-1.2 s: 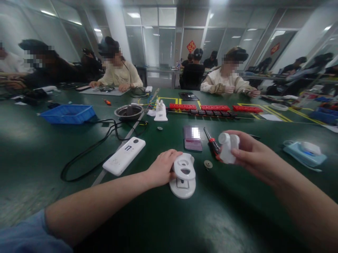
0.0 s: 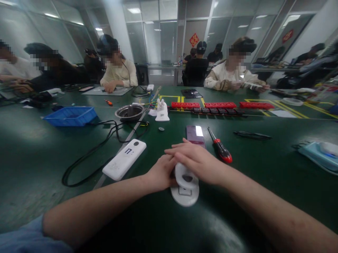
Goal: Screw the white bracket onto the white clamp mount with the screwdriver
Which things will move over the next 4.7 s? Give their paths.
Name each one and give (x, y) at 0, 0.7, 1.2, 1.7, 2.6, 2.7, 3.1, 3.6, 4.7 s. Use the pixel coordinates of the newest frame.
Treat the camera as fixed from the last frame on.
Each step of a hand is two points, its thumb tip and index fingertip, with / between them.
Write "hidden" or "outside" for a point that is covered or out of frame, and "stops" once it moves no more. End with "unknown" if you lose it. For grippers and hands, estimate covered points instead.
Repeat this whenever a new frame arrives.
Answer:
white clamp mount: (185, 184) (186, 184) (185, 184) (185, 182) (187, 170) (186, 169) (190, 178) (187, 184) (189, 190)
white forked bracket: (188, 158) (188, 158) (187, 158) (183, 149) (182, 150) (182, 150) (182, 151) (182, 152) (184, 154)
round metal washer: (212, 168) (208, 165) (204, 153) (210, 145) (198, 157) (197, 162) (186, 166) (184, 168) (188, 174)
left hand: (182, 180)/(187, 161) (182, 182)/(186, 158) (183, 182)/(186, 158) (183, 168)/(181, 163) (182, 161)/(187, 170) (183, 162)/(188, 167) (187, 175)/(186, 170) (179, 171)/(176, 177) (180, 174)/(177, 179)
right hand: (174, 154)/(167, 157) (213, 169)/(207, 162) (203, 156)/(204, 162) (205, 148)/(199, 146) (200, 161)/(203, 158) (198, 164)/(195, 156) (195, 166)/(194, 168) (193, 166)/(190, 155) (198, 160)/(201, 164)

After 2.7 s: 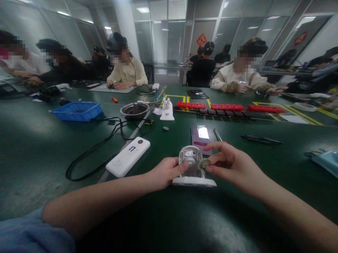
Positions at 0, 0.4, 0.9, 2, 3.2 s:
white clamp mount: (192, 171) (196, 180) (193, 187) (195, 193) (192, 183)
white forked bracket: (188, 151) (188, 152) (188, 152) (191, 156) (183, 156)
round metal washer: (204, 164) (193, 168) (191, 170) (193, 176) hidden
left hand: (189, 163)/(193, 169) (193, 177)/(191, 171) (185, 172)/(181, 178) (186, 175)/(182, 180) (184, 174)/(179, 180)
right hand: (206, 167)/(203, 158) (203, 168)/(201, 170) (201, 168)/(199, 157) (203, 162)/(206, 167) (193, 173)/(190, 177)

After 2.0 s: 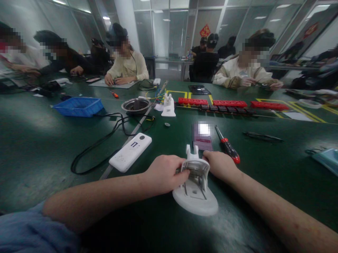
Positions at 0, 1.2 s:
white clamp mount: (195, 188) (193, 178)
white forked bracket: (192, 152) (185, 152)
right hand: (204, 158)/(206, 163) (194, 169)/(191, 173)

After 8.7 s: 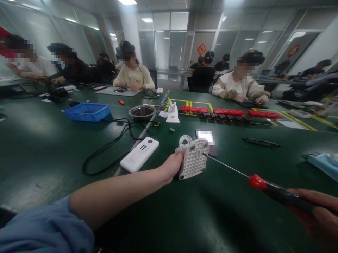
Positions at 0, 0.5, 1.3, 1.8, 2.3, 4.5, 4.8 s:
white clamp mount: (193, 159) (205, 164) (202, 182) (226, 197) hidden (300, 203) (269, 200)
white forked bracket: (178, 150) (189, 144) (203, 160) (232, 173) hidden (156, 162) (156, 162)
left hand: (187, 149)/(195, 154) (198, 161)/(198, 151) (192, 171)/(196, 147) (188, 154)/(186, 144) (193, 160)/(193, 150) (192, 175)/(183, 149) (211, 201)/(210, 169)

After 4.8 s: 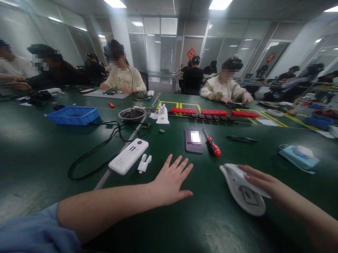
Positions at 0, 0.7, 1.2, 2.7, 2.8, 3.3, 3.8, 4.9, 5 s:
white clamp mount: (245, 188) (188, 175) (187, 174) (188, 175) (188, 175) (190, 174) (196, 172) (185, 179) (184, 180)
left hand: (194, 193)/(194, 165) (185, 175)/(181, 150) (182, 173)/(181, 149) (184, 175)/(181, 150) (184, 175)/(181, 150) (185, 173)/(185, 151) (196, 169)/(199, 151) unknown
right hand: (245, 173)/(239, 166) (204, 157)/(202, 148) (189, 178)/(194, 185) (200, 177)/(201, 181) (205, 172)/(207, 176) (214, 154)/(197, 156) (218, 158)/(201, 157) (135, 162)/(143, 156) (140, 154)/(144, 150)

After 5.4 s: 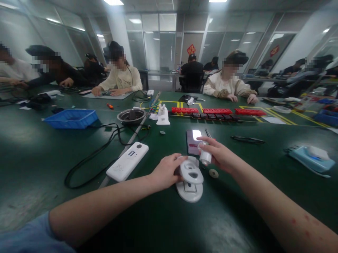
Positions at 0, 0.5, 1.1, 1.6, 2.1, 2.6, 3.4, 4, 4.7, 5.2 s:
white clamp mount: (190, 179) (192, 181) (193, 182) (193, 180) (192, 180) (188, 164) (188, 174) (188, 173) (186, 166) (186, 170)
white forked bracket: (204, 154) (191, 155) (190, 155) (193, 157) (193, 156) (184, 144) (184, 148) (184, 147) (181, 144) (180, 146)
round metal washer: (213, 174) (213, 174) (213, 174) (213, 174) (203, 167) (190, 160) (186, 163) (187, 164) hidden hidden
left hand: (183, 177)/(188, 157) (186, 178)/(190, 158) (185, 177)/(191, 157) (185, 178)/(190, 157) (185, 177)/(190, 160) (183, 156)/(186, 160) (182, 165)/(185, 169) (183, 164)/(185, 166) (181, 161)/(183, 163) (180, 164)/(185, 160)
right hand: (199, 145)/(197, 141) (186, 157)/(184, 152) (185, 151)/(186, 155) (207, 141)/(207, 145) (218, 171)/(218, 173) (194, 155)/(193, 158) (195, 160)/(189, 142) (201, 165)/(203, 169) (189, 162)/(188, 166) (188, 158)/(180, 146)

